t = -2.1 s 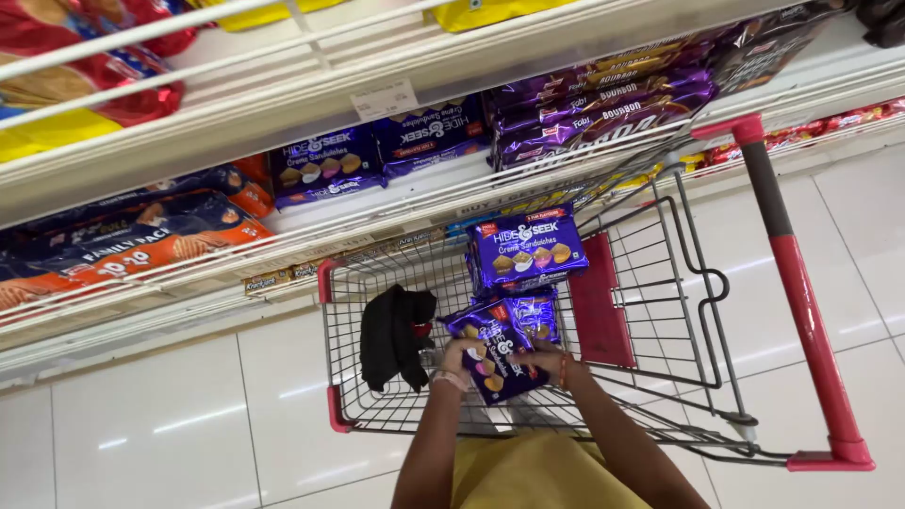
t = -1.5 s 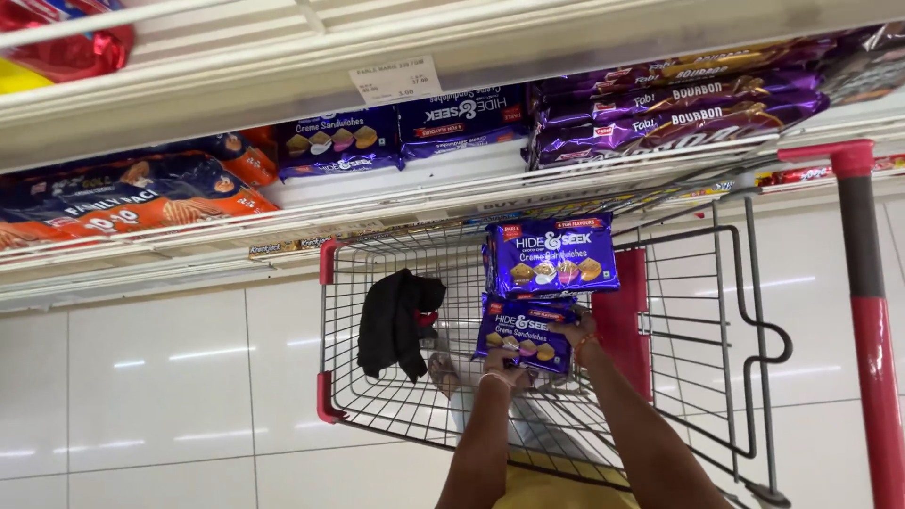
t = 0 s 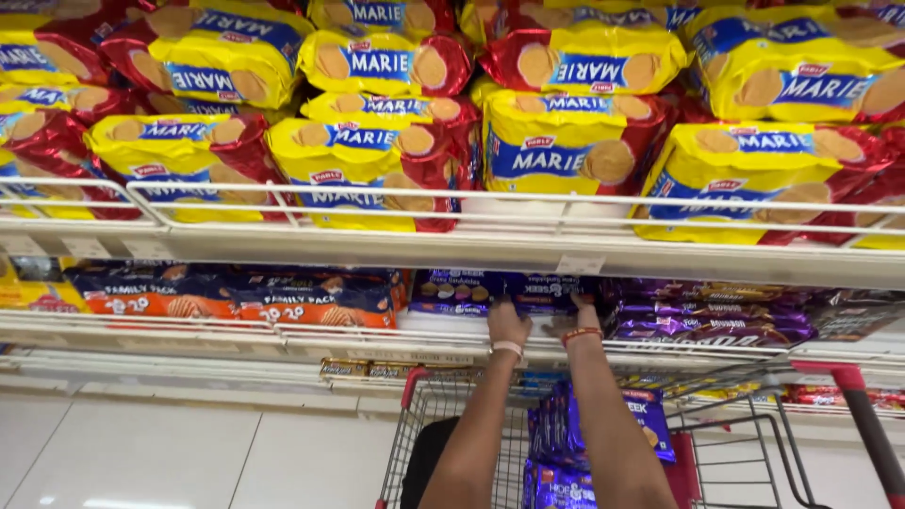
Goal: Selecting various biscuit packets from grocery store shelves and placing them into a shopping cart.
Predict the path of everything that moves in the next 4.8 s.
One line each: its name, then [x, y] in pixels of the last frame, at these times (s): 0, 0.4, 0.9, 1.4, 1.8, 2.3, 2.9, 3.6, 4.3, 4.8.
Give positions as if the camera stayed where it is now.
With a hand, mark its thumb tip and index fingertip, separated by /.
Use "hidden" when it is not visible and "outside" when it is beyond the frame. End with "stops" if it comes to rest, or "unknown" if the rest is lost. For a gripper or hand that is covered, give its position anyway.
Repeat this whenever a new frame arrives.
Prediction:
blue Hide & Seek biscuit pack: [549, 293] [552, 302] [545, 298] [510, 375] [522, 490] outside outside [572, 493] stops
blue Hide & Seek biscuit pack: [452, 291] [452, 291] [452, 291] [452, 291] [452, 291] [452, 291] [452, 291] [452, 291] [487, 311] [500, 323]
left hand: [525, 315]/[513, 302] [544, 314]/[511, 303] [518, 297]/[518, 296] [483, 350]/[490, 344] [466, 464]/[479, 451] outside outside/[561, 504] [487, 358]/[479, 346] [475, 305]/[447, 322] [474, 354]/[452, 334]
right hand: [573, 291]/[565, 301] [574, 295]/[571, 302] [565, 289]/[563, 294] [542, 360]/[531, 355] [562, 505]/[576, 460] outside outside [524, 372]/[524, 360] [511, 297]/[520, 295] [552, 349]/[570, 335]

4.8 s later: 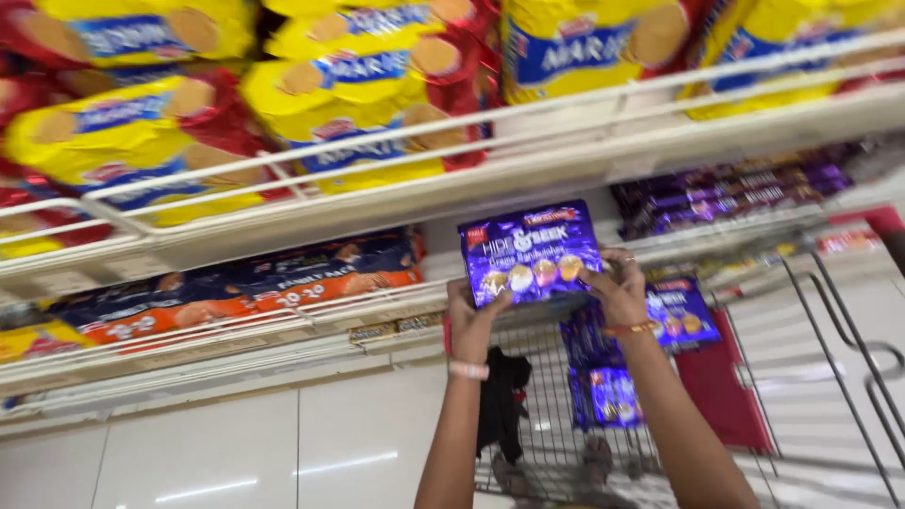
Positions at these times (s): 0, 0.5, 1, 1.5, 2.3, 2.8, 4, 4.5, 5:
blue Hide & Seek biscuit pack: [530, 257] [645, 450] [646, 419] [649, 426] [677, 399] stops
purple Fab Bourbon biscuit pack: [735, 215] [735, 215] [735, 215] [735, 215] [707, 195] [718, 199] [650, 372] [593, 407] [567, 395]
black cloth bag with red trim: [501, 403] [501, 403] [501, 403] [501, 403] [501, 403] [501, 403] [501, 403] [512, 387] [515, 411]
left hand: [507, 294]/[478, 279] [622, 480]/[623, 450] [634, 430]/[599, 422] [638, 428]/[607, 410] [674, 214]/[681, 193] [653, 220]/[656, 206] [560, 301]/[520, 272] [548, 411]/[524, 385] [540, 430]/[535, 432]
right hand: [585, 272]/[600, 253] [679, 454]/[687, 442] [658, 414]/[661, 406] [656, 422]/[664, 419] [721, 209]/[720, 185] [737, 212]/[737, 182] [656, 358]/[651, 332] [596, 387]/[602, 376] [585, 404]/[590, 390]

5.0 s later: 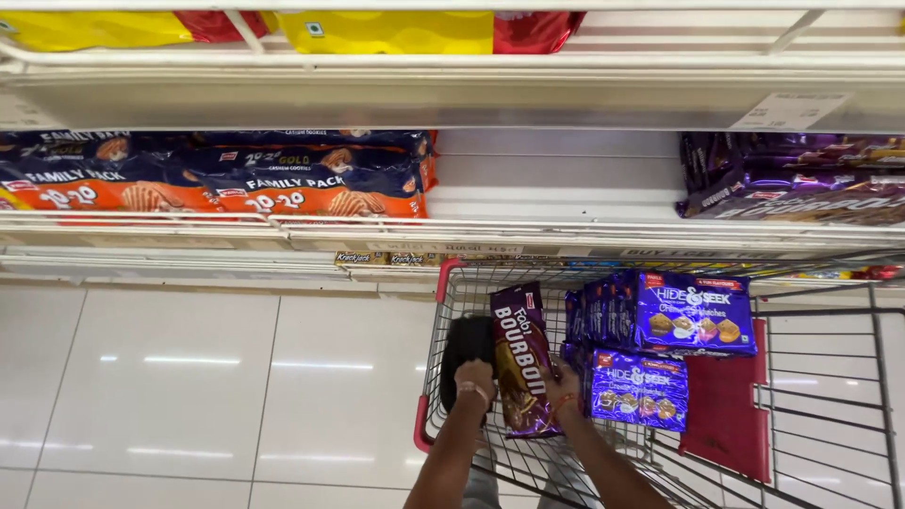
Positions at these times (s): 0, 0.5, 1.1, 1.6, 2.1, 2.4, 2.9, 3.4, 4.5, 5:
purple Fab Bourbon biscuit pack: [522, 359] [521, 324] [521, 324] [532, 341] [538, 340] [573, 327] [573, 327] [573, 327] hidden hidden
purple Fab Bourbon biscuit pack: [806, 201] [806, 201] [806, 201] [806, 201] [806, 201] [806, 201] [776, 182] [804, 192] [493, 374] [472, 356]
black cloth bag with red trim: [468, 359] [506, 382] [626, 385] [643, 372] [630, 374] [607, 364] stops
left hand: [489, 381]/[483, 381] [510, 376]/[515, 378] [523, 305]/[524, 306] [543, 373]/[522, 375] [508, 340]/[505, 338] [607, 264]/[601, 258] [692, 187]/[665, 168] [707, 191]/[692, 172] [484, 293]/[490, 286] [457, 337]/[454, 334]
right hand: [539, 366]/[548, 353] [540, 338]/[511, 341] [703, 392]/[699, 374] [640, 381]/[671, 332] [635, 375]/[671, 340] [747, 328]/[777, 310] [818, 195]/[867, 178] [850, 211]/[881, 188] [517, 401]/[514, 388] [492, 389]/[494, 371]

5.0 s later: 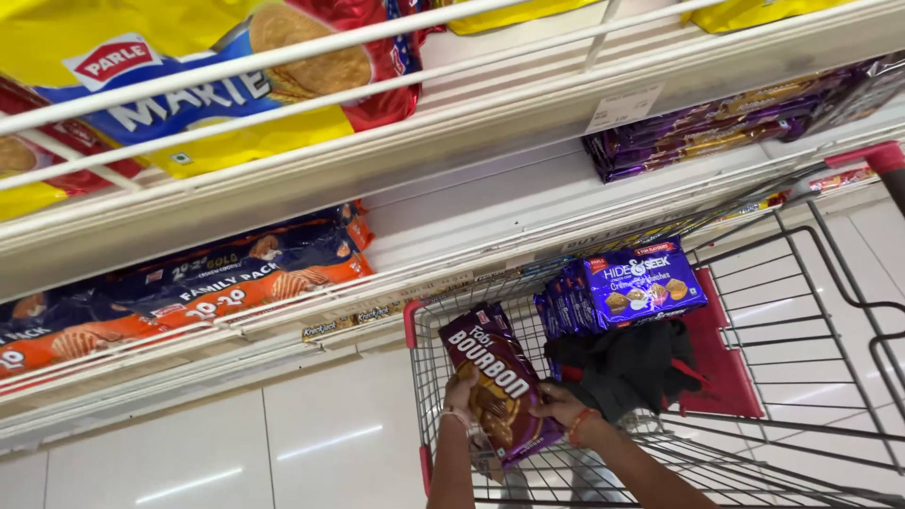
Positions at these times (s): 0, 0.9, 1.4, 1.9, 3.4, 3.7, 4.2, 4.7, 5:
purple Fab Bourbon biscuit pack: [499, 382] [505, 373] [650, 308] stops
wire shopping cart with red handle: [643, 353] [643, 353] [643, 353] [643, 353] [662, 303] [688, 300] [738, 303] [798, 313] [798, 304]
left hand: [478, 367]/[474, 365] [536, 398]/[525, 389] [607, 291]/[599, 277] [670, 179]/[645, 154] [646, 215]/[625, 178] [663, 220]/[628, 189] [731, 242]/[684, 200] [772, 255]/[738, 200] [776, 255]/[748, 198]
right hand: [529, 408]/[525, 389] [526, 411]/[521, 396] [621, 308]/[619, 294] [706, 175]/[713, 151] [719, 191]/[719, 142] [739, 202]/[724, 169] [790, 208]/[784, 175] [834, 203]/[842, 164] [836, 200]/[847, 162]

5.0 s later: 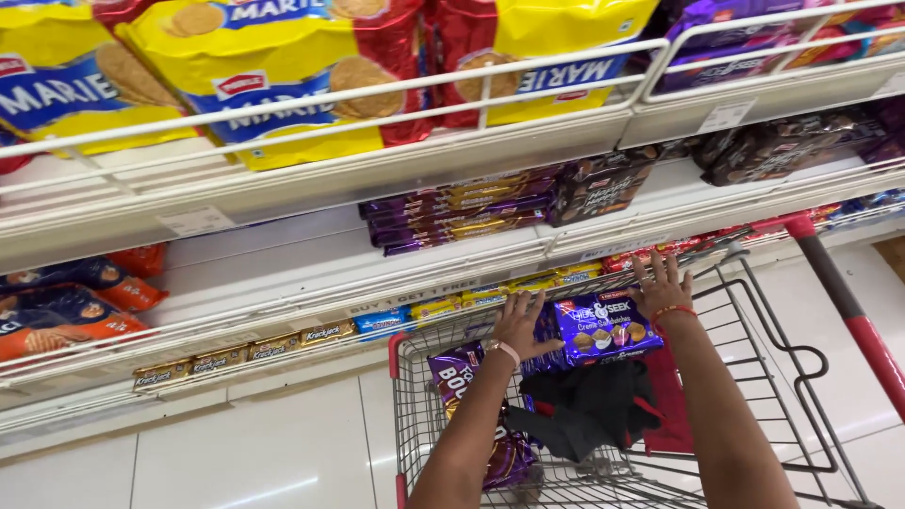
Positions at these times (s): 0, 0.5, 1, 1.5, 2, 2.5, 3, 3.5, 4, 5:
dark brown Happy Happy biscuit packs: [601, 187] [601, 187] [613, 193] [610, 186] [662, 183] [625, 337] [519, 426] [568, 468] [566, 470] [649, 475]
wire shopping cart with red handle: [608, 389] [609, 370] [595, 383] stops
left hand: [563, 348]/[542, 290] [581, 312]/[544, 274] [577, 187]/[580, 156] [569, 211]/[577, 161] [592, 210]/[623, 156] [584, 383]/[540, 286] [490, 454]/[477, 412] [532, 494]/[527, 464] [556, 501]/[540, 457] [658, 340]/[651, 326]
right hand: [627, 290]/[634, 254] [619, 282]/[624, 247] [606, 197]/[608, 147] [616, 215]/[602, 154] [654, 210]/[658, 163] [644, 348]/[657, 285] [550, 452]/[556, 375] [607, 499]/[587, 427] [599, 491]/[571, 437] [673, 326]/[671, 310]

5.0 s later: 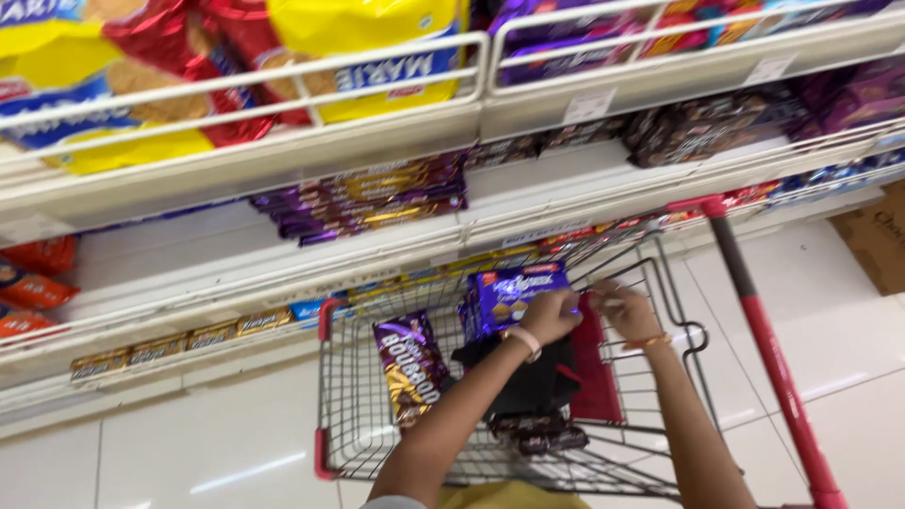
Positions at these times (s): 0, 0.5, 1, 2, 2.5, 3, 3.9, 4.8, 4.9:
black cloth bag with red trim: [530, 376] [530, 376] [530, 376] [530, 376] [530, 376] [530, 376] [533, 382] [559, 282] [562, 280]
dark brown Happy Happy biscuit packs: [693, 129] [681, 147] [664, 164] [617, 234] [550, 415] [534, 430] [586, 451] stops
left hand: [580, 318]/[575, 304] [677, 162]/[649, 108] [678, 150]/[665, 129] [665, 251]/[650, 181] [554, 451]/[539, 376] [533, 485]/[513, 407] [557, 455]/[508, 386] [486, 234]/[489, 235] [485, 231]/[488, 231]
right hand: [593, 303]/[593, 287] [737, 118]/[769, 96] [698, 141]/[702, 121] [695, 231]/[708, 172] [584, 440]/[592, 378] [570, 459]/[555, 413] [583, 354]/[571, 349] [543, 235]/[562, 212] [527, 232]/[541, 197]

